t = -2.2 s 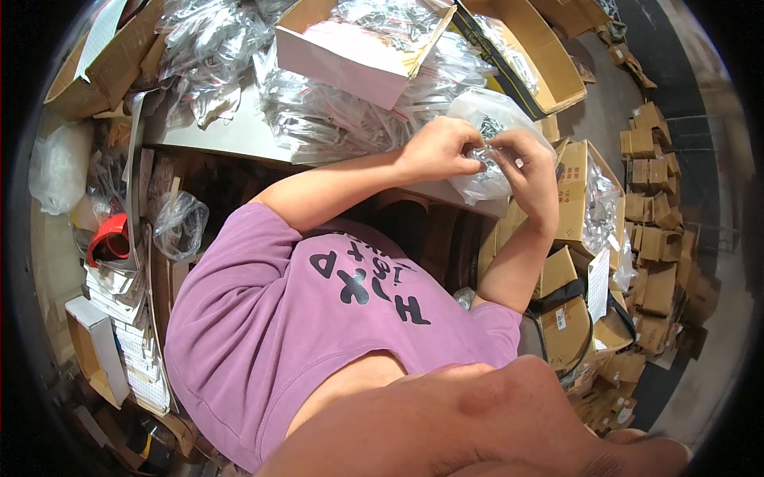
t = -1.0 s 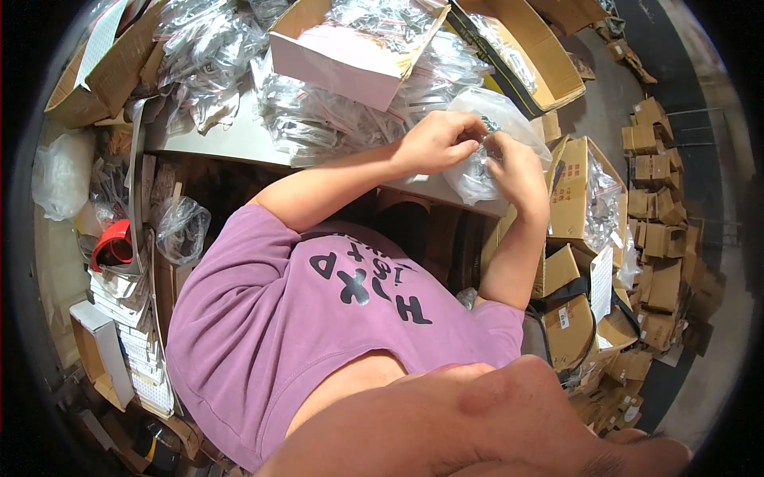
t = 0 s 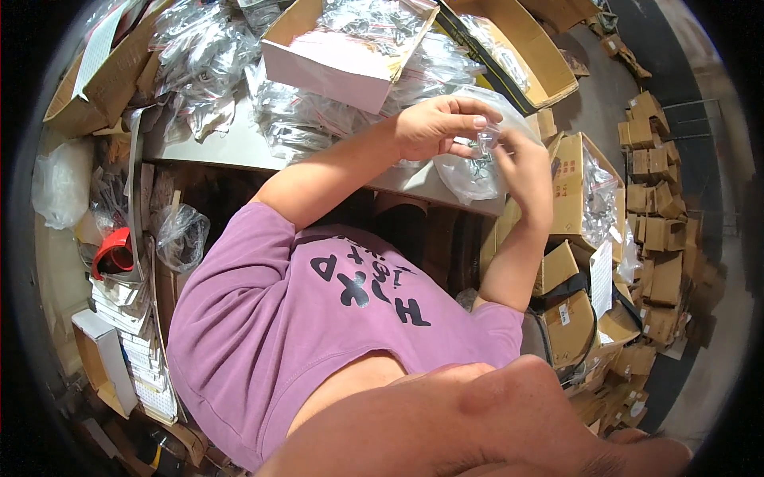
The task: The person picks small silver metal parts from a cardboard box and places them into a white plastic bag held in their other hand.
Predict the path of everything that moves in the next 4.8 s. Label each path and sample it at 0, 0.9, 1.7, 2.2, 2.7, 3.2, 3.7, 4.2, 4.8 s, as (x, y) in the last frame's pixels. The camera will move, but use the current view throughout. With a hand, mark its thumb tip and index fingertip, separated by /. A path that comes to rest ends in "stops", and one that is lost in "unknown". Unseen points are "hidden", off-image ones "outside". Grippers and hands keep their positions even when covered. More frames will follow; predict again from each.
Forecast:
small clear zip bag: (482, 143) (475, 139) (483, 150) (484, 159) (477, 80) hidden hidden hidden hidden
left hand: (482, 119)/(498, 119) (475, 139)/(496, 134) (492, 183)/(495, 166) (475, 163)/(473, 152) (469, 73)/(466, 61) (261, 29)/(252, 7) (213, 132)/(207, 125) (193, 163)/(192, 169) (317, 36)/(318, 22)
right hand: (494, 150)/(497, 137) (496, 149)/(496, 134) (485, 163)/(485, 148) (483, 163)/(491, 159) (493, 165)/(498, 161) (479, 161)/(483, 157) (482, 159)/(484, 155) (482, 158)/(484, 153) (475, 169)/(477, 165)

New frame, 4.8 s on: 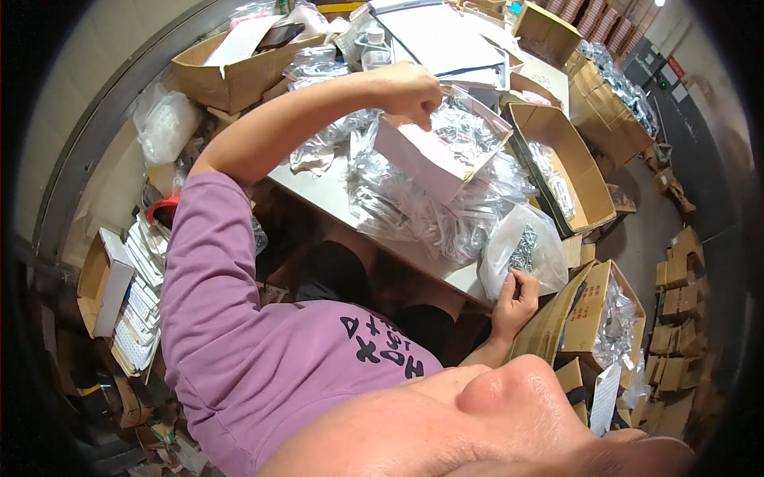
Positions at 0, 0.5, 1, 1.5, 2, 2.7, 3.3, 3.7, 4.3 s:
small clear zip bag: hidden hidden (429, 120) (494, 249) (514, 259) (519, 272) (519, 263) stops
left hand: (419, 128)/(422, 117) (413, 126)/(415, 122) (422, 115)/(425, 105) (488, 242)/(481, 230) (512, 273)/(511, 263) (514, 287)/(515, 266) (516, 277)/(519, 256) (512, 278)/(508, 254) (509, 276)/(509, 254)
right hand: (511, 276)/(513, 274) (511, 278)/(514, 275) (524, 268)/(528, 263) (513, 263)/(518, 245) (514, 264)/(520, 260) (519, 268)/(523, 261) (526, 247)/(529, 240) (516, 269)/(518, 260) (531, 259)/(533, 251)

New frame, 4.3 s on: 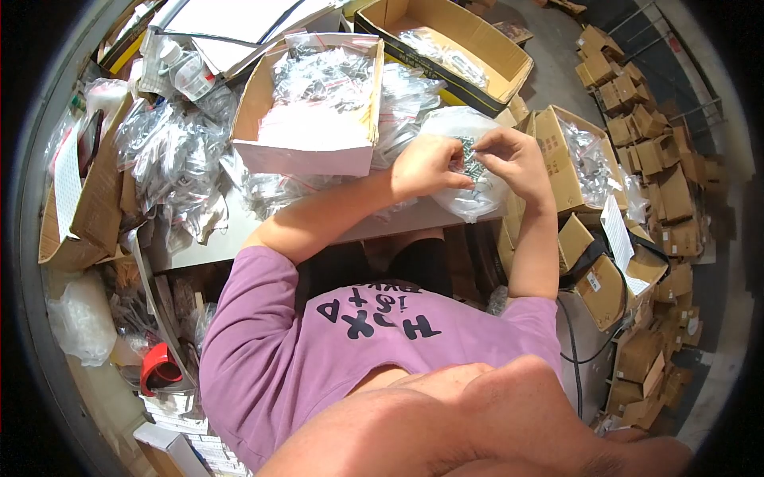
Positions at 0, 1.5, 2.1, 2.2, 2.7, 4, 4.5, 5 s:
small clear zip bag: (463, 169) (464, 166) (463, 168) (463, 168) (480, 160) (478, 163) (465, 62) hidden
left hand: (468, 186)/(453, 163) (468, 186)/(452, 165) (469, 186)/(457, 163) (469, 187)/(459, 164) (482, 167)/(479, 152) (476, 158)/(473, 161) (476, 166)/(476, 150) (481, 176)/(481, 158)
right hand: (480, 158)/(477, 149) (468, 159)/(465, 154) (468, 159)/(467, 150) (470, 165)/(468, 154) (485, 174)/(489, 163) (479, 165)/(481, 162) (483, 50)/(483, 45) (452, 31)/(454, 28)

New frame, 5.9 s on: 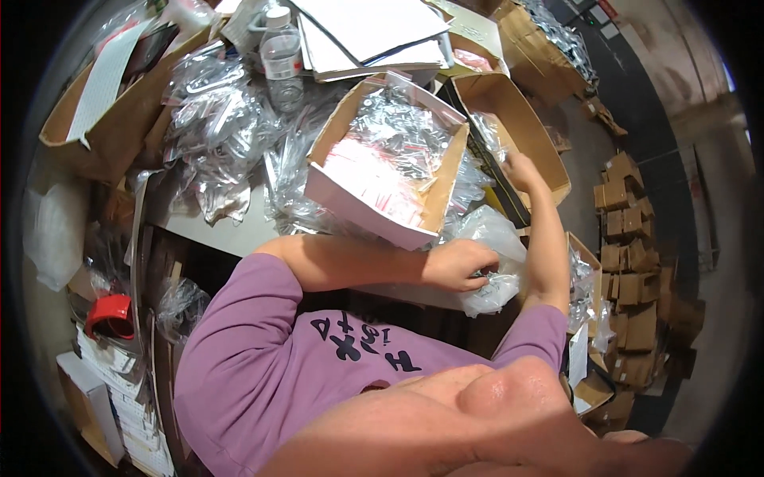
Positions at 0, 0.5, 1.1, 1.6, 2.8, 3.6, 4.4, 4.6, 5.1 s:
small clear zip bag: hidden hidden (468, 189) (503, 263) (485, 268) stops
left hand: (484, 282)/(490, 270) (486, 281)/(493, 269) (503, 272)/(508, 249) (497, 258)/(501, 255) (488, 279)/(487, 272) (485, 287)/(485, 267) stops
right hand: (502, 160)/(503, 160) (422, 162)/(416, 140) (485, 187)/(484, 166) (511, 263)/(515, 254) (502, 260)/(501, 252) (492, 263)/(492, 252) (501, 272)/(499, 258) (492, 269)/(493, 256) (495, 268)/(498, 259)

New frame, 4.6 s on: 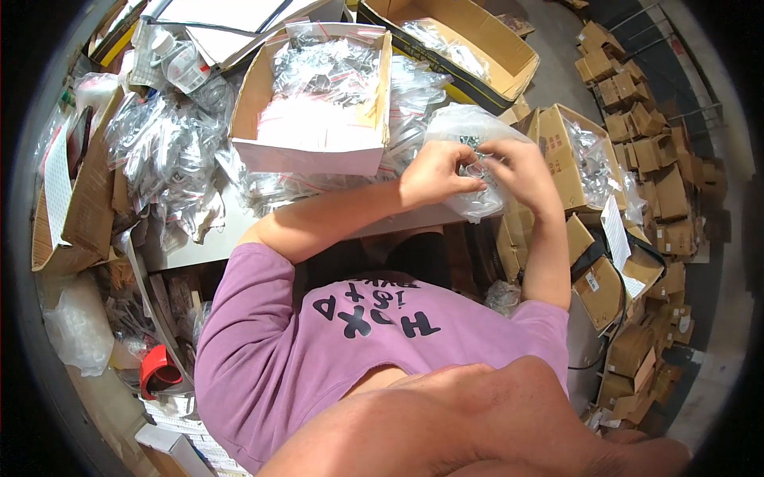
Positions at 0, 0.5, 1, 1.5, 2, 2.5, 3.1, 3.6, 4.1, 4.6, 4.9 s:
small clear zip bag: (474, 171) (473, 172) (474, 172) (487, 166) (491, 169) (494, 170) hidden hidden hidden hidden hidden
small clear zip bag: hidden hidden hidden hidden hidden hidden hidden hidden hidden (359, 132) (367, 107)
left hand: (481, 188)/(474, 169) (479, 187)/(475, 171) (482, 189)/(475, 170) (488, 182)/(484, 159) (488, 167)/(491, 165) (485, 171)/(485, 167) (489, 170)/(489, 155) (489, 176)/(494, 158) (487, 172)/(489, 157) stops
right hand: (485, 166)/(481, 153) (488, 164)/(488, 155) (493, 162)/(489, 152) (495, 178)/(498, 169) (489, 174)/(498, 165) (493, 177)/(499, 173) (378, 66)/(374, 54) (371, 109)/(369, 99) (374, 112)/(371, 103) (365, 128)/(358, 114) (378, 96)/(376, 88)

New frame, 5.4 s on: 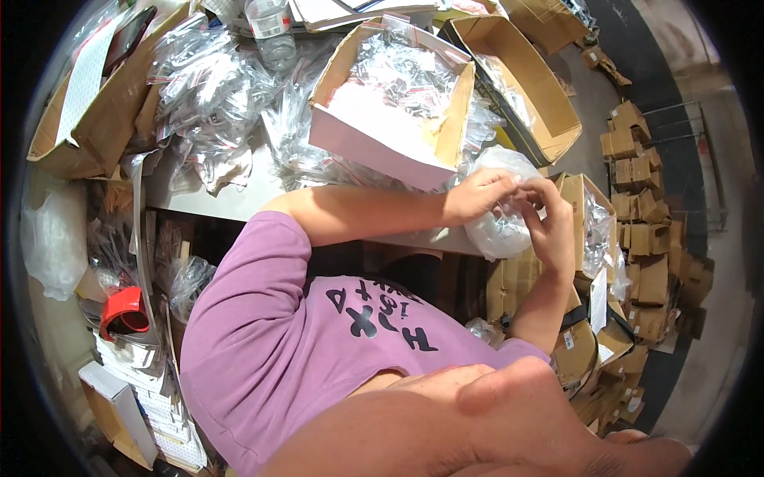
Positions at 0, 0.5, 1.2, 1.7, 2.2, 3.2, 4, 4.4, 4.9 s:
small clear zip bag: (512, 203) (517, 214) (500, 233) (513, 213) (505, 212) (503, 219) (497, 214) stops
left hand: (517, 183)/(520, 196) (506, 226)/(513, 217) (501, 237)/(497, 230) (504, 218)/(503, 215) (497, 222)/(496, 211) (501, 233)/(507, 216) (496, 229)/(502, 207) stops
right hand: (520, 203)/(520, 187) (526, 207)/(524, 199) (495, 211)/(499, 205) (525, 207)/(521, 194) (519, 214)/(516, 200) (494, 215)/(495, 204) (509, 210)/(509, 198) (498, 217)/(501, 205) (521, 208)/(523, 197)

